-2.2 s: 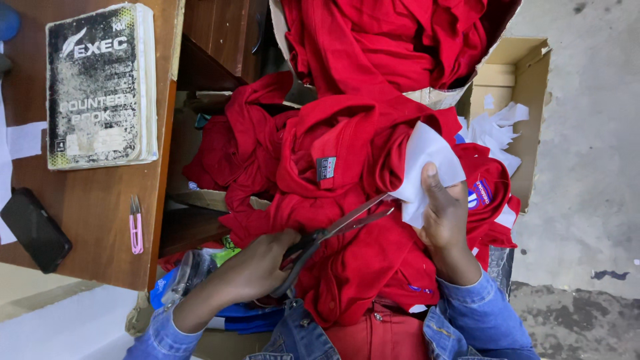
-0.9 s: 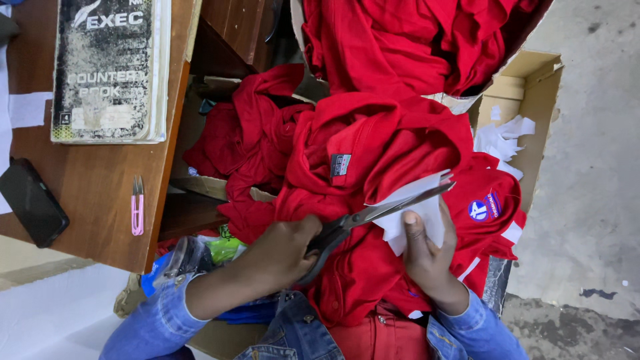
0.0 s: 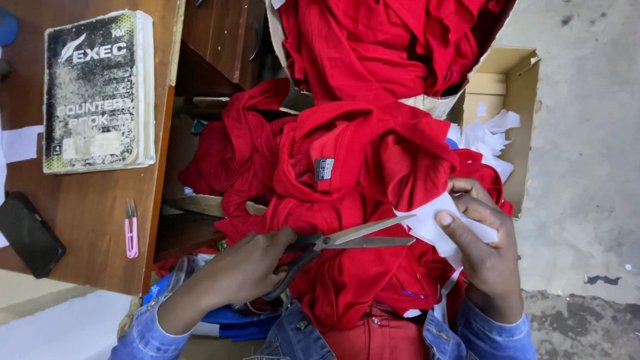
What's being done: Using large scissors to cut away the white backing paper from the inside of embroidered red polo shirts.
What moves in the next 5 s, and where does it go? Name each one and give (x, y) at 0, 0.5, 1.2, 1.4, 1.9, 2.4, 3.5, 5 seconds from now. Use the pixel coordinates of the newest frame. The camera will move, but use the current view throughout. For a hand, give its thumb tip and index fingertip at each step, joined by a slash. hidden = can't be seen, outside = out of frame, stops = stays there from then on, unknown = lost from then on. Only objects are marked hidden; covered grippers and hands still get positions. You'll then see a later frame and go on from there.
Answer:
large black-handled scissors: (324, 242) (325, 242) (336, 218) (367, 162) (225, 86) (281, 121) (193, 174) (396, 209)
red polo shirt: (360, 158) (357, 162) (347, 158) (341, 146) (278, 117) (242, 126) (249, 158) (249, 158)
white backing paper: (445, 222) (422, 232) (364, 249) (366, 244) (372, 242) (372, 237) (394, 227) hidden
left hand: (280, 273)/(285, 255) (285, 274)/(295, 249) (313, 254)/(310, 241) (358, 205)/(333, 156) (211, 123)/(205, 115) (288, 147)/(269, 139) (208, 184)/(198, 189) (409, 268)/(390, 220)
right hand: (442, 213)/(439, 224) (409, 226)/(407, 231) (359, 244)/(374, 259) (356, 233)/(365, 239) (364, 230)/(369, 241) (363, 227)/(366, 237) (390, 213)/(387, 221) (410, 267)/(430, 231)

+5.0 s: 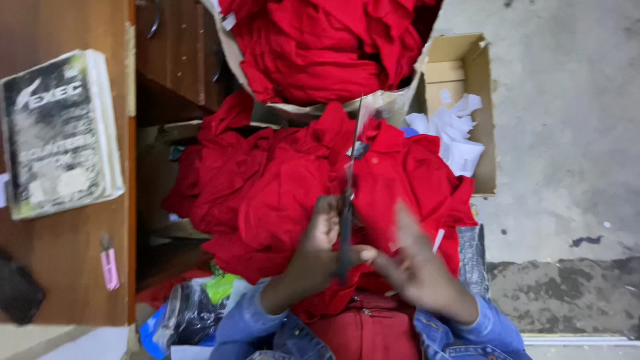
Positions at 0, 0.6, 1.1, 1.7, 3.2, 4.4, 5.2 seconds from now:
large black-handled scissors: (348, 200) (296, 201) (189, 200) (275, 183) (283, 166) (293, 195) (302, 256)
red polo shirt: (385, 200) (369, 192) (344, 216) (352, 199) (363, 209) (362, 203) (358, 200)
white backing paper: hidden (343, 276) (387, 194) (350, 221) (369, 205) (375, 188) (371, 191)
left hand: (367, 254)/(346, 212) (327, 265)/(326, 228) (271, 212)/(265, 197) (316, 224)/(300, 208) (334, 207)/(320, 193) (316, 248)/(308, 226) (276, 300)/(275, 285)
right hand: (371, 254)/(384, 216) (382, 218)/(345, 206) (417, 187)/(429, 168) (383, 218)/(408, 200) (370, 225)/(360, 226) (369, 200)/(362, 210) (357, 209)/(344, 227)

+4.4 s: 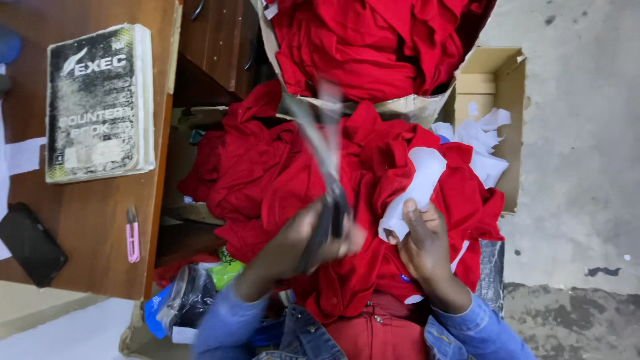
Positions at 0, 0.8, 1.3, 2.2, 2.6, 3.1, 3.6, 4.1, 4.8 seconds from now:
large black-handled scissors: (333, 188) (332, 251) (342, 231) (345, 227) (336, 225) (317, 229) (315, 243) (300, 260) (301, 259)
red polo shirt: (385, 205) (386, 199) (383, 192) (373, 191) (374, 191) (374, 190) (367, 192) (344, 204) (349, 202)
white backing paper: (415, 190) (414, 192) (412, 198) (406, 205) (399, 203) (399, 206) (376, 186) (350, 206) (360, 202)
left hand: (352, 244)/(344, 221) (304, 292)/(303, 277) (309, 263)/(307, 252) (322, 264)/(314, 254) (302, 263)/(298, 247) (272, 255)/(276, 245) (280, 284)/(286, 263) (281, 305)/(277, 289) (278, 305)/(277, 288)
right hand: (407, 202)/(399, 212) (397, 209)/(380, 226) (389, 217)/(387, 249) (367, 230)/(356, 226) (388, 221)/(376, 207) (411, 209)/(401, 204) (378, 199)/(376, 228) (338, 232)/(332, 232) (354, 229)/(345, 233)

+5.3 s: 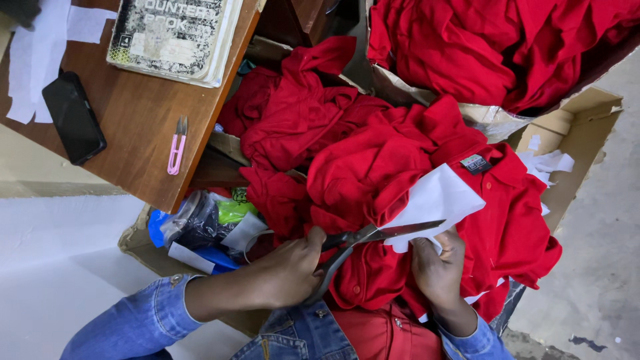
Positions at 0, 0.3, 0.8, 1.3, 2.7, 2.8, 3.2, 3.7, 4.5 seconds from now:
large black-handled scissors: (355, 237) (348, 238) (351, 227) (358, 234) (343, 243) (345, 245) (365, 236) (382, 236) (385, 236)
red polo shirt: (420, 200) (419, 198) (423, 199) (421, 200) (432, 206) (434, 205) (441, 205) (436, 203) (429, 201)
white backing paper: (435, 205) (432, 206) (430, 202) (429, 205) (433, 255) (434, 261) (515, 227) (477, 230) (454, 239)
left hand: (327, 272)/(319, 263) (311, 265)/(311, 254) (314, 258)/(314, 246) (326, 269)/(320, 258) (309, 244)/(325, 236) (311, 245)/(326, 237) (323, 256)/(328, 239) (344, 264)/(343, 244) (339, 259)/(340, 245)
right hand: (415, 230)/(400, 232) (414, 233)/(405, 240) (401, 230)/(397, 228) (403, 232)/(397, 227) (465, 231)/(423, 242) (436, 244)/(427, 228) (511, 232)/(512, 222) (455, 240)/(452, 241) (432, 253)/(431, 242)

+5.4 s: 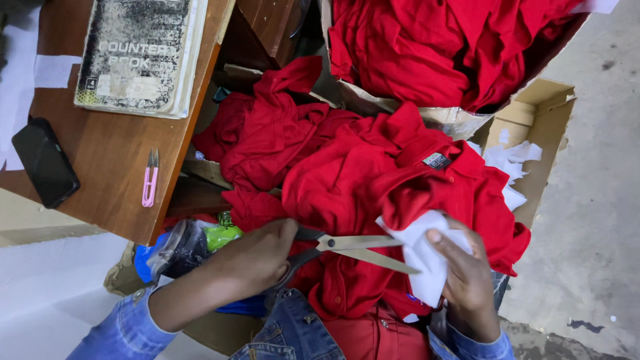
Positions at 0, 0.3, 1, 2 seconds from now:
large black-handled scissors: (326, 243) (319, 245) (342, 243) (396, 164)
white backing paper: (425, 252) (424, 243) (398, 258) (457, 230)
left hand: (287, 261)/(288, 247) (281, 276)/(283, 260) (305, 275)/(301, 259) (376, 192)/(364, 160)
right hand: (430, 234)/(428, 224) (425, 228)/(419, 223) (398, 244)/(391, 242) (469, 213)/(461, 200)

